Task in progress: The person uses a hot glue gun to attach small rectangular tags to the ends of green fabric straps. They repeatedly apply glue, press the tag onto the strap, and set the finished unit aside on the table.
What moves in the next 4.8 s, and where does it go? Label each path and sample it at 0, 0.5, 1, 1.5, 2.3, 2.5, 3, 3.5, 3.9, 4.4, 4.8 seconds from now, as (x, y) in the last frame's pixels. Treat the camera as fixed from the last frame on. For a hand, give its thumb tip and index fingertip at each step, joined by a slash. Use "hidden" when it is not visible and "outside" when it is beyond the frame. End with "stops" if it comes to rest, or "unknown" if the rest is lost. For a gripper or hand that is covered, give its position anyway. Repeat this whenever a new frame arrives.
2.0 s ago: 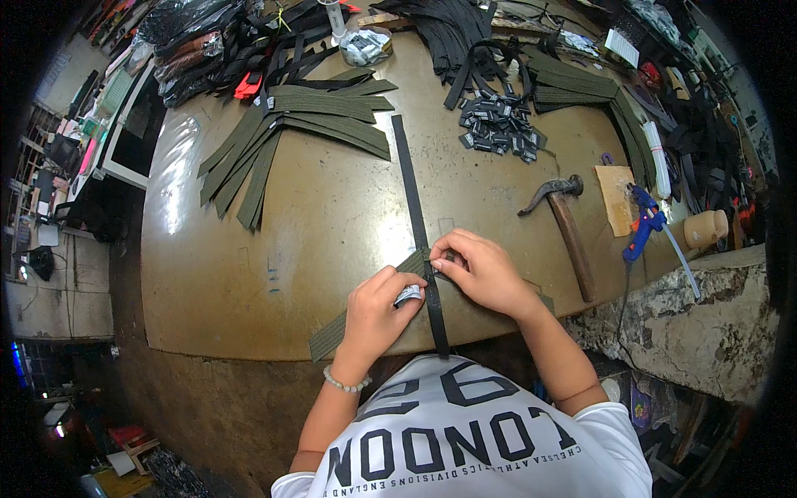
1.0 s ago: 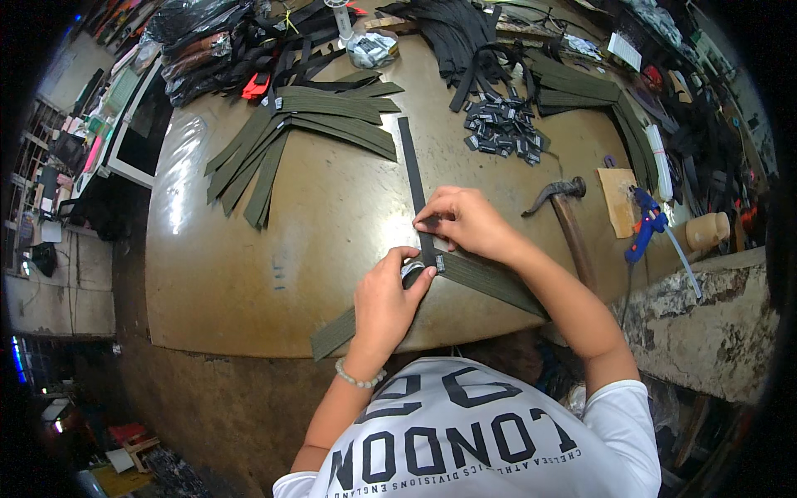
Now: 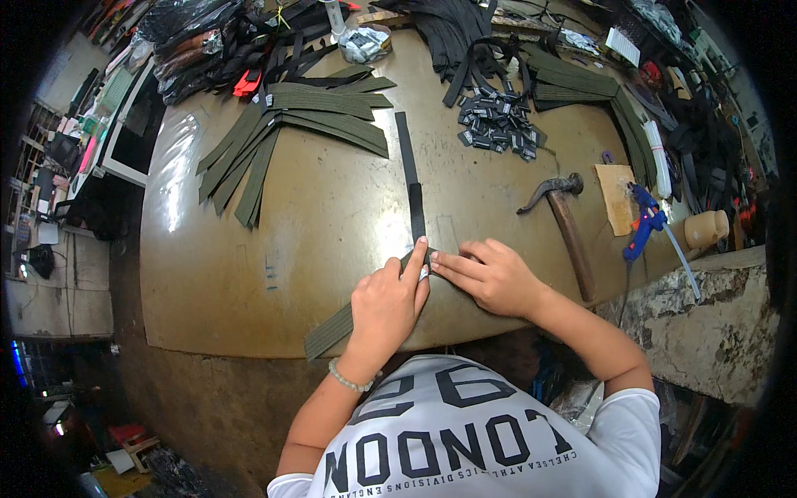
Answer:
wooden-handled claw hammer: (565, 225) (565, 211) (448, 275) (568, 205) (575, 220) stops
blue hot glue gun: (648, 217) (648, 217) (648, 217) (648, 217) (648, 217) (648, 217) (648, 217) (648, 217) (648, 217) (655, 212) (493, 215)
green V-shaped fabric strap: (430, 264) (424, 260) (419, 257) (433, 231) (453, 281) (434, 258) (424, 247) (422, 251) (422, 250) (417, 248) (429, 241)
black webbing strip: (416, 212) (418, 207) (418, 207) (412, 185) (438, 209) (442, 189) (422, 269) (431, 289) (424, 278) (431, 264) (431, 264)
bunch of white printed tags: (423, 271) (390, 287) (394, 290) (405, 268) (410, 276) (401, 260) (399, 264) (403, 265) (404, 265) (397, 288) (411, 279)
left hand: (423, 279)/(424, 241) (394, 287)/(392, 256) (394, 296)/(392, 269) (412, 276)/(401, 268) (432, 277)/(419, 272) (411, 263)/(400, 256) (402, 259)/(398, 244) (404, 256)/(410, 240) (402, 261)/(410, 243) (405, 273)/(402, 255) (419, 271)/(416, 250)
right hand: (460, 283)/(439, 264) (560, 224)/(570, 215) (457, 295)/(474, 283) (561, 224)/(559, 213) (430, 278)/(423, 281) (430, 261)/(412, 240) (429, 262)/(415, 234) (434, 286)/(424, 268) (456, 339)/(439, 318) (645, 209)/(656, 213) (495, 232)/(508, 192)

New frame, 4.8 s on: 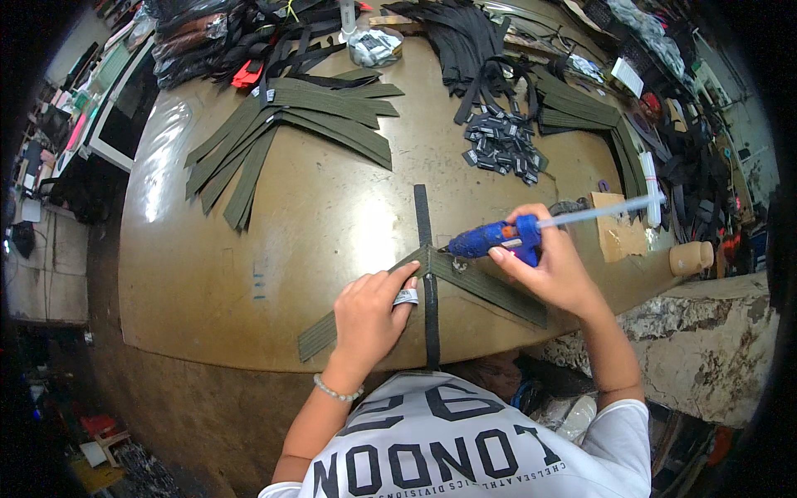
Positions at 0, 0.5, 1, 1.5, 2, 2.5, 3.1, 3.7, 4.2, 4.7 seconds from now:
blue hot glue gun: (498, 240) (486, 250) (496, 313) (632, 243) stops
bunch of white printed tags: (406, 296) (408, 297) (406, 290) (403, 297) (396, 300) (380, 302) (400, 304) (384, 309) (379, 323) (402, 285)
white printed tag: hidden hidden hidden hidden (435, 290) (426, 318) (436, 305) (432, 307) (427, 296) (422, 261)
left hand: (414, 288)/(413, 267) (417, 284)/(413, 266) (408, 283)/(407, 263) (385, 268)/(423, 244) (395, 299)/(400, 251) (375, 285)/(386, 256) (427, 311)/(424, 290) (424, 313)/(419, 299) (415, 300)/(410, 295) (415, 267)/(402, 269)
right hand: (496, 256)/(511, 216) (480, 266)/(496, 228) (500, 324)/(511, 283) (610, 275)/(613, 280) (453, 297)/(440, 289) (455, 328)/(449, 320) (447, 309)/(439, 304) (447, 314)/(435, 309) (437, 293)/(430, 295) (428, 256)/(435, 254)

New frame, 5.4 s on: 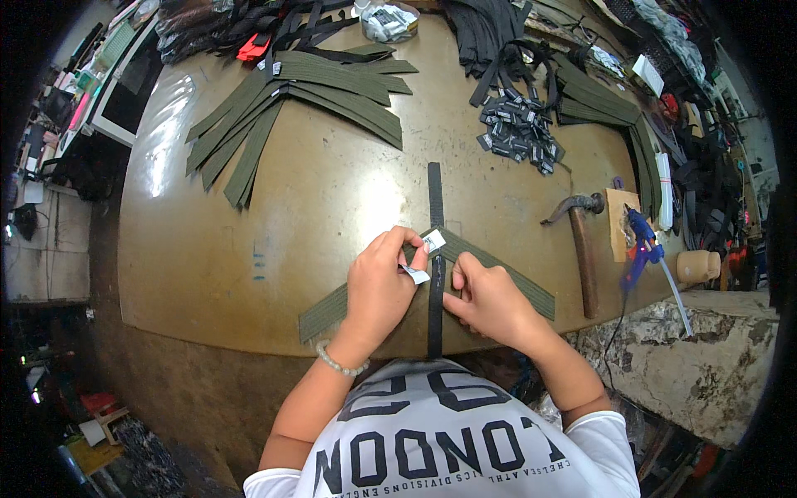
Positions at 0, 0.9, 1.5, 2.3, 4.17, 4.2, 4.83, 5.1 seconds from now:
blue hot glue gun: (644, 243) (644, 243) (644, 243) (644, 243) (644, 243) (644, 243) (644, 243) (648, 224)
green V-shaped fabric strap: (442, 243) (463, 253) (440, 242) (441, 247) (267, 71) stops
black webbing strip: (437, 274) (452, 230) (436, 183) (441, 180) (255, 61) stops
bunch of white printed tags: (416, 274) (432, 260) (397, 245) (418, 276) (408, 341) (409, 343) (411, 371) (411, 369)
white printed tag: (433, 240) (429, 242) (425, 243) (427, 245) (251, 78) stops
left hand: (425, 249)/(414, 244) (439, 252)/(429, 232) (401, 236)/(403, 213) (427, 261)/(414, 236) (420, 329)/(412, 321) (421, 330)/(414, 321) (430, 360)/(436, 332) (430, 359)/(436, 331)
right hand: (449, 296)/(461, 283) (442, 199)/(440, 194) (569, 246)/(569, 248) (574, 261)/(583, 259) (418, 116)/(426, 122) (413, 115)/(424, 118) (645, 263)/(643, 272) (635, 229)/(651, 230)

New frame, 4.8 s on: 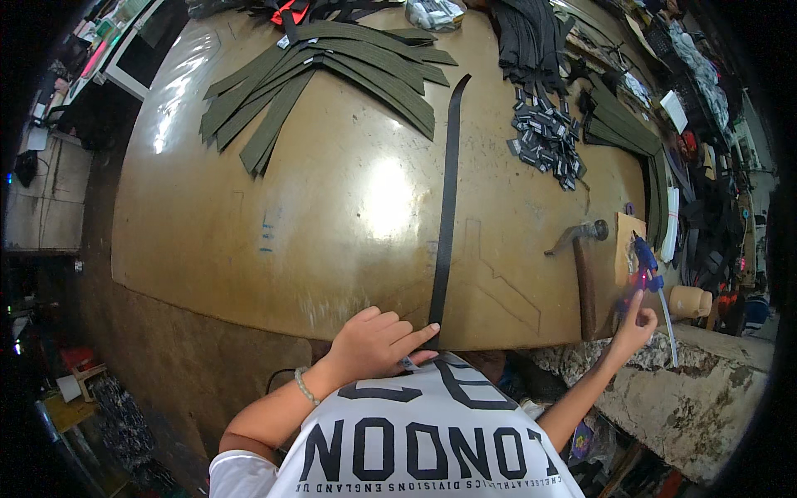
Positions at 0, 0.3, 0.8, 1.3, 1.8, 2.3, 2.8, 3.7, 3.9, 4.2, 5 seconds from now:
blue hot glue gun: (645, 268) (652, 253) (513, 248) (513, 218) (652, 275) hidden hidden (657, 277) (657, 277) (657, 277) (651, 258)
green V-shaped fabric strap: hidden hidden hidden hidden (658, 148) (657, 152) (656, 154) (451, 231) (447, 235) stops
bunch of white printed tags: (408, 364) (409, 362) (410, 361) (408, 360) (402, 360) (395, 358) (404, 358) (405, 360) (405, 362) (405, 362) (419, 274)
left hand: (428, 355)/(439, 327) (429, 353)/(439, 326) (430, 355)/(437, 328) (430, 353)/(434, 327) (424, 355)/(428, 330) (422, 354)/(426, 327) (428, 352)/(431, 325) (430, 352)/(435, 325) (429, 352)/(434, 325) (431, 354)/(434, 330) (427, 260)/(430, 239)
right hand: (642, 290)/(639, 298) (639, 256)/(653, 260) (506, 269)/(529, 233) (501, 242)/(520, 210) (639, 290)/(638, 302) (653, 154)/(659, 160) (650, 154)/(661, 157) (456, 238)/(458, 218) (453, 246)/(457, 225) (449, 248)/(453, 225) (645, 267)/(660, 277)

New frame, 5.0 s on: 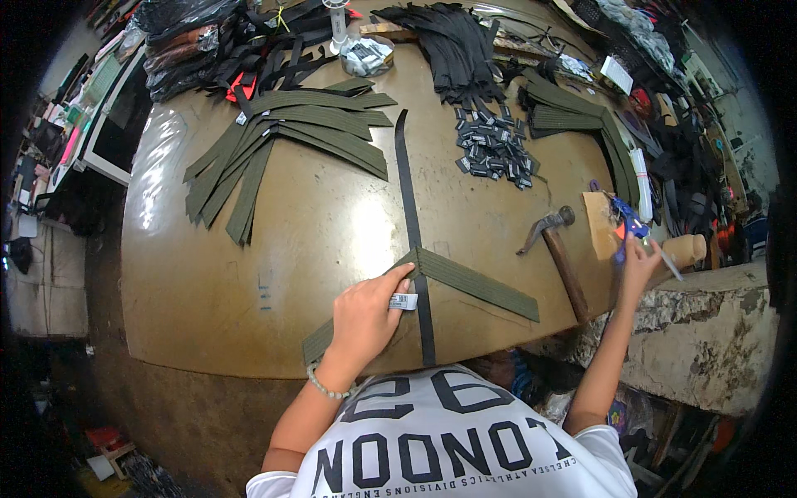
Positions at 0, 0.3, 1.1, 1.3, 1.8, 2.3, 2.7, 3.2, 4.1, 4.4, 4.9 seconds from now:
blue hot glue gun: (630, 224) (640, 230) (473, 231) (473, 244) (530, 246) (633, 241) stops
green V-shaped fabric strap: (417, 260) (419, 262) (420, 261) (420, 262) (419, 261) (421, 259) (421, 259) (421, 259) (411, 284) (413, 286) (416, 289)
black webbing strip: (413, 237) (413, 237) (413, 237) (413, 237) (413, 237) (413, 237) (413, 237) (413, 237) (406, 255) (406, 257) (411, 246)
bunch of white printed tags: (403, 301) (402, 302) (402, 301) (401, 302) (399, 301) (359, 314) (332, 343) (390, 323) (377, 302) (382, 306) (388, 306)
small black and grey tag: hidden hidden hidden hidden hidden hidden (494, 163) (434, 307) (404, 286) stops
left hand: (408, 287)/(407, 268) (410, 284)/(398, 264) (411, 285)/(401, 261) (410, 284)/(400, 262) (407, 284)/(397, 266) (374, 286)/(385, 272) (344, 316)/(355, 300) (427, 311)/(417, 303) (401, 293)/(394, 282) (401, 295)/(398, 283) (406, 297)/(400, 286)
right hand: (628, 234)/(647, 238) (630, 238)/(651, 235) (472, 250)/(487, 212) (471, 261)/(485, 222) (548, 267)/(550, 241) (580, 232)/(581, 233) (499, 169)/(498, 162) (449, 305)/(437, 275) (439, 372)/(416, 356) (424, 342)/(421, 328) (412, 271)/(428, 271)

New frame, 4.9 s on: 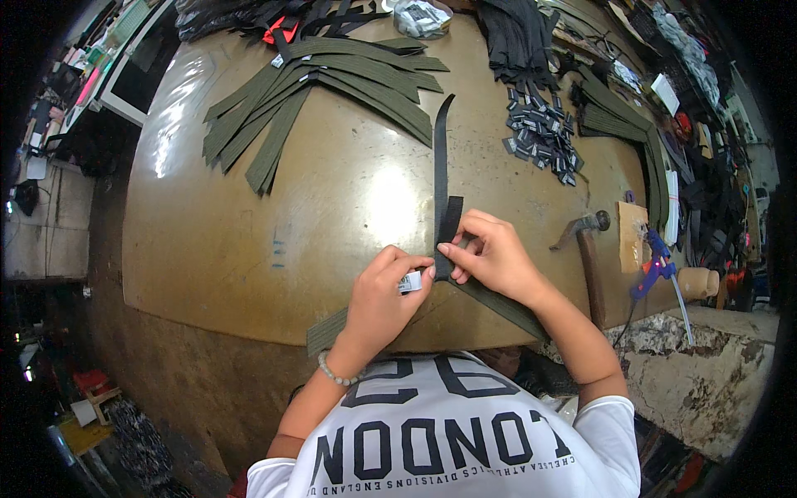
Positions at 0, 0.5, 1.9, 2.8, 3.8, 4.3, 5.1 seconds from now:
wooden-handled claw hammer: (588, 259) (588, 259) (469, 291) (599, 255) stops
blue hot glue gun: (656, 260) (656, 260) (656, 260) (656, 260) (656, 260) (656, 260) (519, 238)
green V-shaped fabric strap: (445, 268) (444, 262) (442, 265) (460, 255) (458, 256) (455, 248) (454, 247)
black webbing strip: (446, 222) (439, 211) (442, 211) (470, 205) (451, 269) stops
left hand: (431, 274)/(427, 261) (430, 275)/(433, 250) (405, 293)/(409, 268) (436, 259)/(431, 241) (437, 263)/(454, 242) (439, 251)/(447, 230) (429, 263)/(429, 251)
right hand: (442, 248)/(458, 251) (461, 284)/(452, 265) (479, 317)/(493, 312) (452, 263)/(452, 261) (458, 304)/(446, 282) (643, 270)/(649, 290) (510, 255)/(530, 222)

